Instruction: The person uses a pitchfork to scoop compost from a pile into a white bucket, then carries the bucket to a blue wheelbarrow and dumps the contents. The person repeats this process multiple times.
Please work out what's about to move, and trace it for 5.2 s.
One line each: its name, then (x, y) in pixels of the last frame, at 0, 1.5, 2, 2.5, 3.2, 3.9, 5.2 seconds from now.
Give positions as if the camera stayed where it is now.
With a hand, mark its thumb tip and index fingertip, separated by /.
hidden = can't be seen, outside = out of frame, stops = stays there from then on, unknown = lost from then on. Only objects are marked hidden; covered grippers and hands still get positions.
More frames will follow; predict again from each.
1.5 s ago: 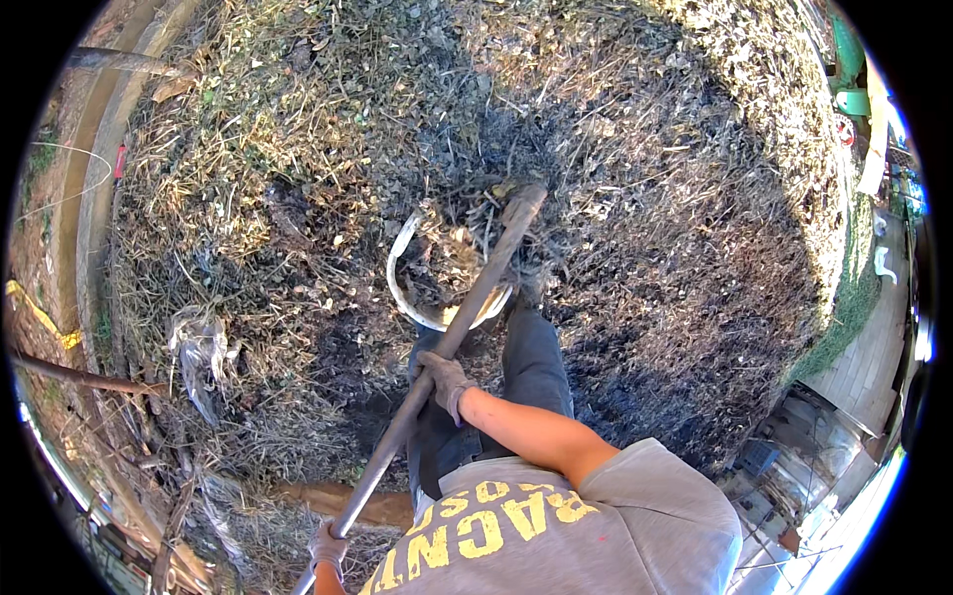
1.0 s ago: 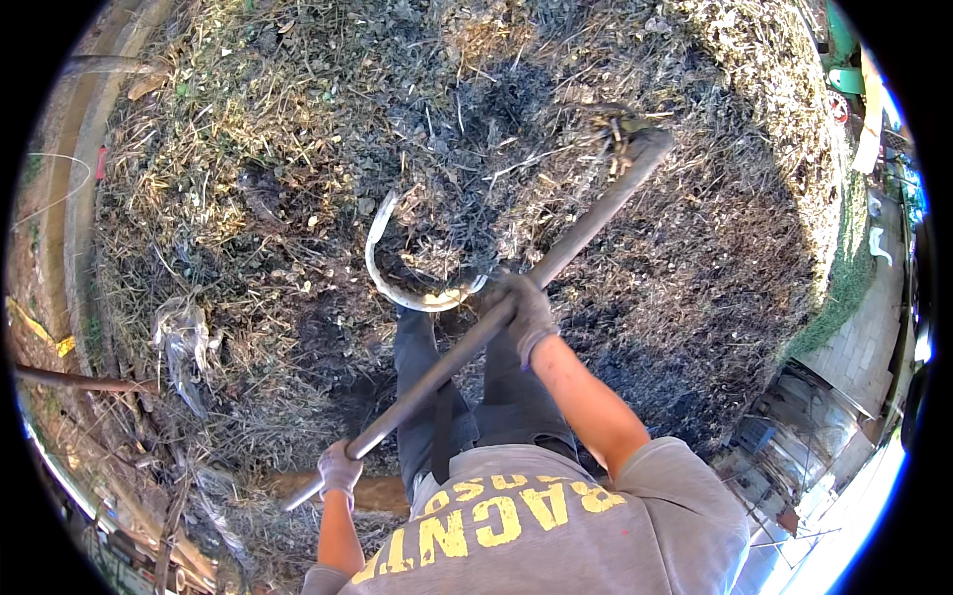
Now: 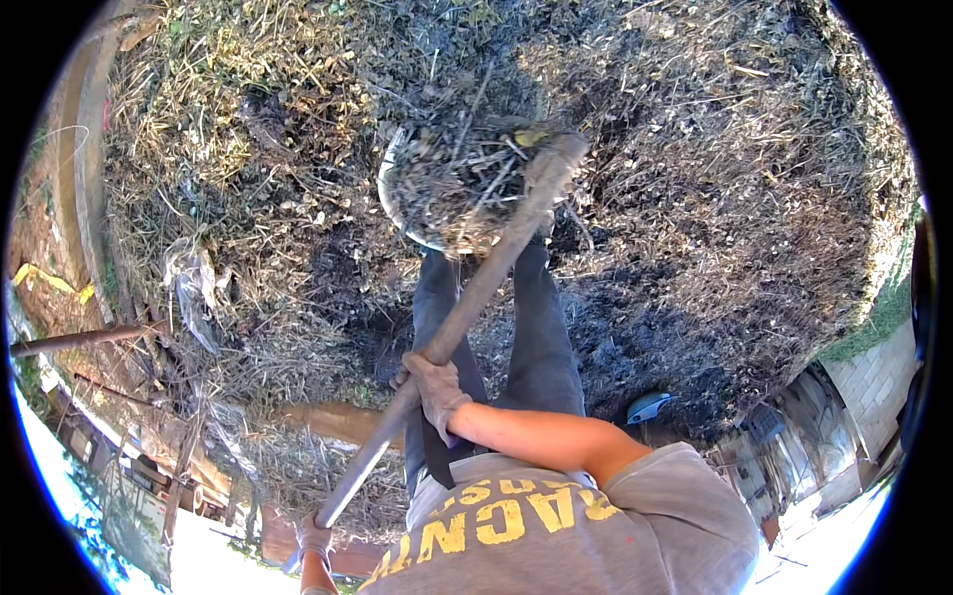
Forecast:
long wooden-handled pitchfork: (451, 333) (544, 244) (501, 191) (510, 171) (501, 305) (477, 322) (717, 187)
load of dark leafy compost: (454, 178) (460, 163) (460, 163) (460, 163) (461, 176) (472, 179) (499, 165)
left hand: (329, 522)/(319, 509) (418, 434)/(410, 424) (424, 421)/(413, 412) (443, 415)/(430, 404) (419, 518)/(409, 512) (372, 533)/(363, 527) (419, 58)/(397, 47)
right hand: (406, 352)/(413, 354) (507, 223)/(517, 228) (498, 129)/(502, 141) (505, 97)/(507, 112) (450, 412)/(456, 401) (430, 426)/(423, 413) (720, 181)/(725, 192)

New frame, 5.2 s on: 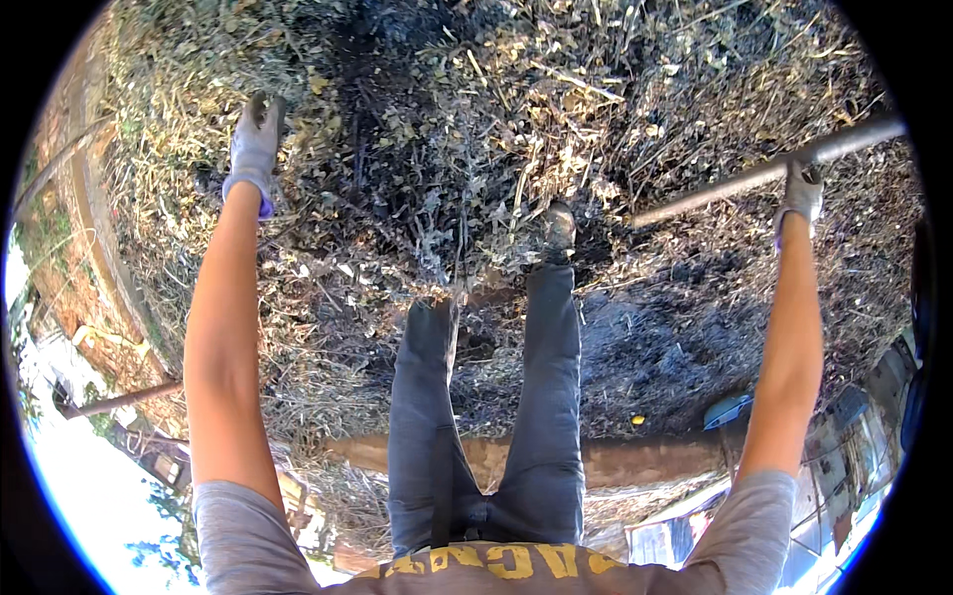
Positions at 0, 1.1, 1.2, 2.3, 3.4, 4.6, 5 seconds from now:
long wooden-handled pitchfork: (789, 167) (884, 185) stops
wide white bucket: (439, 223) (391, 222) (394, 232) (393, 295) hidden hidden hidden
load of dark leafy compost: (444, 193) (399, 178) (402, 187) (306, 270) hidden hidden hidden
left hand: (276, 101)/(261, 95) (302, 140)/(303, 124) (268, 168)/(273, 162) (217, 323)/(220, 305) unknown
right hand: (794, 157)/(802, 173) (527, 254)/(537, 246) (517, 246)/(527, 245) (579, 284)/(575, 274) unknown

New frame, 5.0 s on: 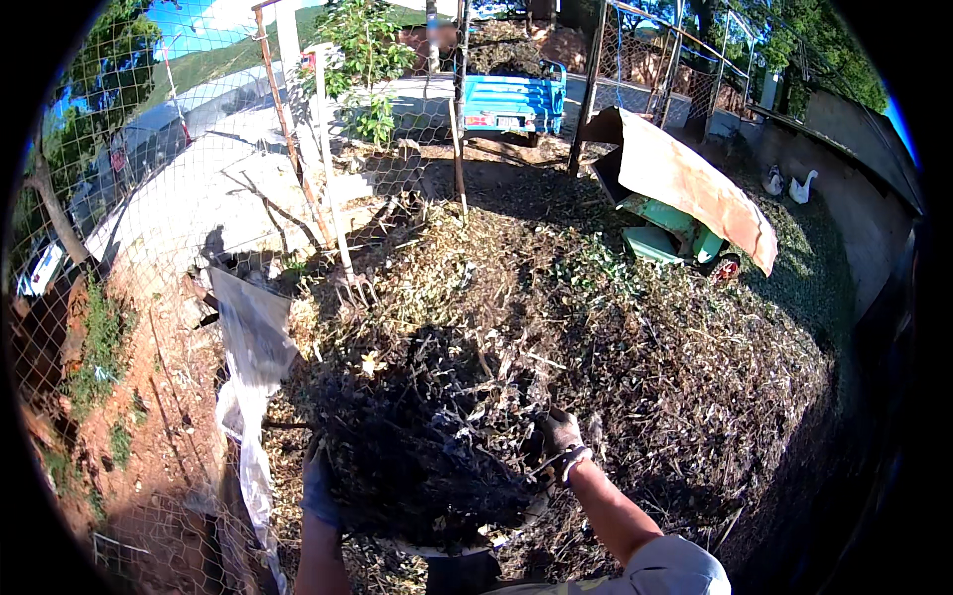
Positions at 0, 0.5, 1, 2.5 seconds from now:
wide white bucket: (432, 464) (475, 317) (541, 187) (519, 81)
load of dark leafy compost: (429, 434) (478, 287) (538, 174) (517, 78)
left hand: (327, 436)/(341, 423) (374, 280)/(382, 276) (467, 156)/(472, 157) (485, 74)/(484, 75)
right hand: (535, 413)/(532, 418) (577, 289)/(575, 291) (605, 190)/(602, 193) (550, 78)/(549, 78)

